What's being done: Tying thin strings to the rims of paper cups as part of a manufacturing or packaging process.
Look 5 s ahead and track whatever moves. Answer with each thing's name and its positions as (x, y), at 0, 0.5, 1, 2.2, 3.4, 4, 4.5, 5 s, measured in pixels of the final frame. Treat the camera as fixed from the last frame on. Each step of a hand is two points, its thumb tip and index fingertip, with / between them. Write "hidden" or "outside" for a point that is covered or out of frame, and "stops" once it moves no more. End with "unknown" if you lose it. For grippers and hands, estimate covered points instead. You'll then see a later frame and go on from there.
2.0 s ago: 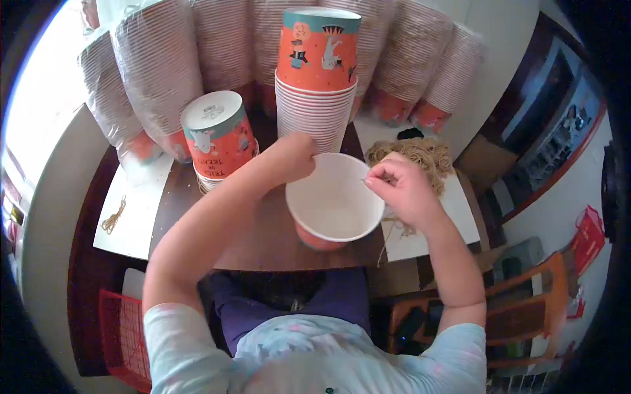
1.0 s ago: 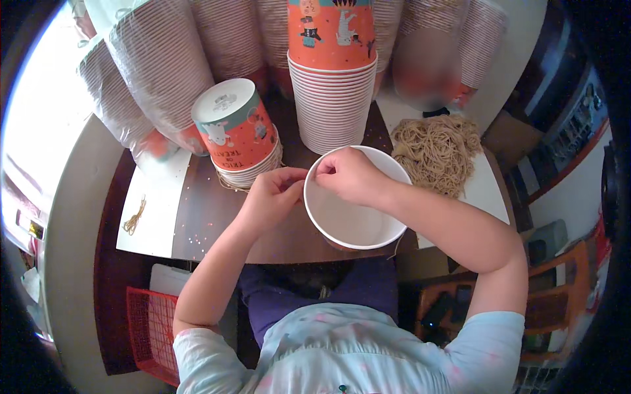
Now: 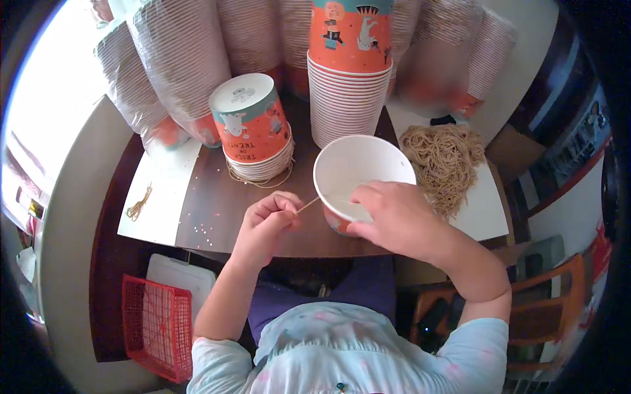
orange and teal paper cup: (361, 183) (341, 182) (335, 180) (301, 180) (283, 188) (273, 192) (265, 209) (250, 224)
thin tan string: (308, 205) (332, 225) (341, 246) (310, 238) (309, 240) (305, 239) (291, 261) (304, 273)
left hand: (289, 211)/(292, 213) (312, 223)/(319, 221) (329, 242)/(330, 232) (304, 234)/(289, 223) (303, 242)/(300, 235) (296, 245)/(298, 244) (308, 283)/(308, 281) (318, 305)/(324, 307)
right hand: (353, 233)/(361, 206) (327, 268)/(330, 262) (334, 231)/(340, 239) (313, 236)/(308, 230) (315, 230)/(309, 232) (315, 224)/(321, 217) (296, 264)/(288, 255) (297, 253)/(287, 249)

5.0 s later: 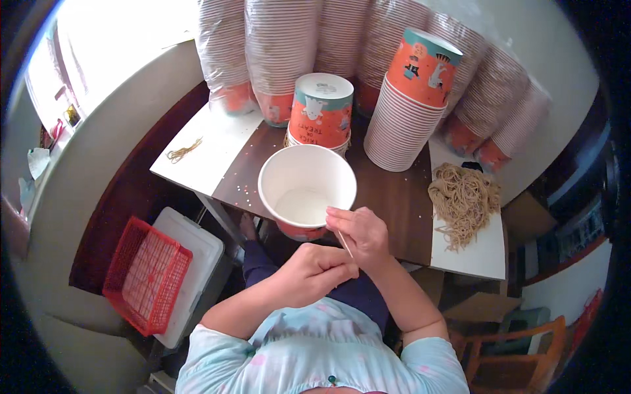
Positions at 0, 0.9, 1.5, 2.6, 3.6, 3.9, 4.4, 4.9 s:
orange and teal paper cup: (307, 192) (403, 190) (401, 184) (401, 189) (403, 196) (404, 190) (392, 190) (388, 190)
thin tan string: (344, 243) (390, 217) (367, 226) (417, 209) (425, 236) (440, 187) (350, 211) (369, 220)
left hand: (352, 271)/(353, 276) (342, 223)/(334, 238) (354, 221)/(362, 235) (375, 151)/(369, 135) (366, 168)/(370, 169) (361, 182)/(360, 181) (340, 211)/(345, 215) (361, 210)/(366, 203)
right hand: (338, 228)/(333, 221) (418, 225)/(430, 176) (375, 224)/(376, 220) (397, 165)/(398, 166) (377, 171)/(377, 173) (371, 180)/(370, 183) (385, 234)/(390, 212) (377, 225)/(379, 219)

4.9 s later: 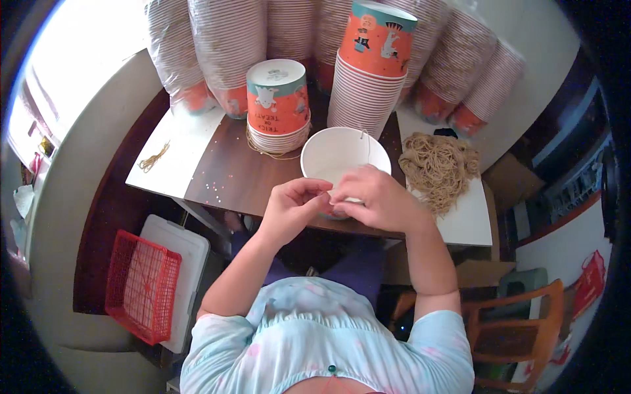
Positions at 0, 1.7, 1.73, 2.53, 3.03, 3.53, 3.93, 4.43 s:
orange and teal paper cup: (345, 169) (324, 162) (320, 163) (329, 162) (336, 161) (326, 158) (318, 159) (317, 160)
thin tan string: (332, 201) (309, 209) (307, 209) (330, 182) (315, 203) (311, 204) (309, 205) (315, 205)
left hand: (322, 193)/(327, 184) (303, 217)/(302, 213) (304, 216)/(303, 213) (304, 213)/(301, 212) (308, 208)/(305, 204) (310, 208)/(308, 205) (308, 210)/(306, 207) (311, 218)/(312, 207)
right hand: (340, 206)/(341, 199) (322, 226)/(324, 217) (323, 224)/(325, 216) (317, 213)/(308, 210) (322, 212)/(314, 209) stops

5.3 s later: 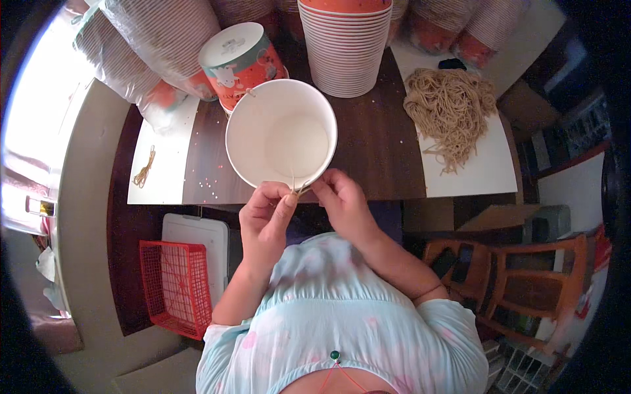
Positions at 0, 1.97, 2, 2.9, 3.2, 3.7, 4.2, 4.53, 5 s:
orange and teal paper cup: (281, 136) (298, 143) (297, 149) (249, 59) (246, 79) (243, 73) stops
orange and teal paper cup: (345, 5) (345, 5) (345, 5) (345, 5) (345, 5) outside (371, 52) (312, 135) (319, 132)
thin tan string: (295, 185) (282, 155) (280, 160) (275, 133) (274, 145) hidden hidden hidden hidden
left hand: (292, 197)/(292, 201) (214, 174)/(219, 146) (198, 178)/(203, 153) (224, 65)/(202, 52) (228, 97)/(200, 82) (362, 16)/outside (376, 130)/(362, 89) (327, 187)/(323, 182) (322, 190)/(320, 169)
right hand: (315, 181)/(314, 182) (316, 115)/(322, 92) (314, 115)/(317, 100) (264, 54)/(276, 36) (292, 59)/(303, 35) outside (443, 80)/(428, 68) (452, 130)/(453, 128) (460, 89)/(463, 84)

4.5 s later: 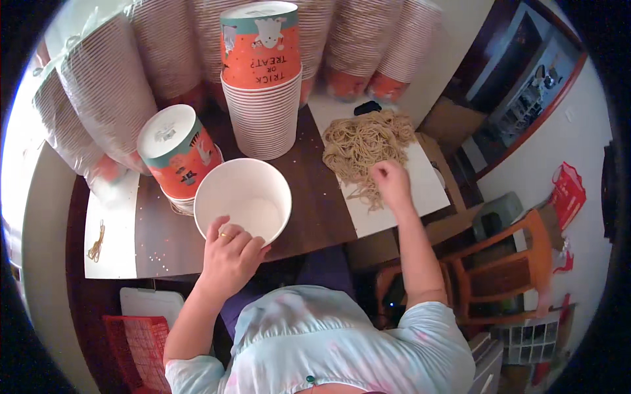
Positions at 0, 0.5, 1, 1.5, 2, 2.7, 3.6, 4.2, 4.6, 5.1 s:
orange and teal paper cup: (243, 204) (246, 202) (240, 209) (240, 209) (240, 209) (240, 209) (240, 209) (239, 209) (238, 224) (243, 226)
thin tan string: hidden hidden (369, 68) (330, 81) (280, 169) (269, 225) (291, 221) (293, 220) (275, 187) (280, 194)
left hand: (263, 248)/(258, 244) (257, 252)/(251, 236) (255, 119)/(260, 105) (293, 120)/(304, 132) (232, 174)/(248, 198) (257, 205)/(279, 233) (282, 274)/(281, 276) (205, 221)/(191, 205) (198, 211)/(205, 197) (202, 216)/(213, 192)
right hand: (373, 170)/(374, 168) (377, 129)/(379, 124) (377, 27)/(374, 33) (380, 49)/(381, 54) (391, 120)/(393, 119) (274, 226)/(268, 215) (295, 267)/(288, 259) (269, 186)/(271, 180) (266, 195)/(267, 192) (274, 197)/(279, 195)

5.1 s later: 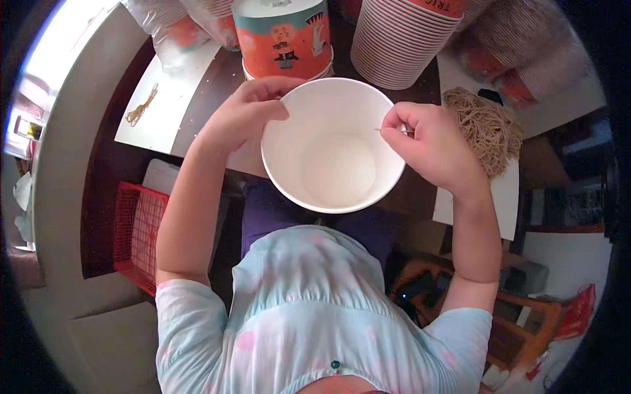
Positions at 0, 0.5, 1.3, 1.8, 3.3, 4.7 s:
orange and teal paper cup: (333, 145) (335, 154) (344, 162) (358, 161) (385, 147) (358, 100)
thin tan string: (396, 130) (385, 128) (383, 118) hidden hidden (402, 179)
left hand: (285, 110)/(310, 89) (320, 93)/(324, 94) (325, 104)/(318, 105) (322, 113)/(316, 108) (322, 118)/(330, 116) (317, 164)/(326, 147)
right hand: (389, 130)/(393, 131) (383, 127)/(388, 122) (380, 123)/(383, 118) (378, 115)/(382, 111) (343, 120)/(344, 119) (328, 184)/(328, 171)

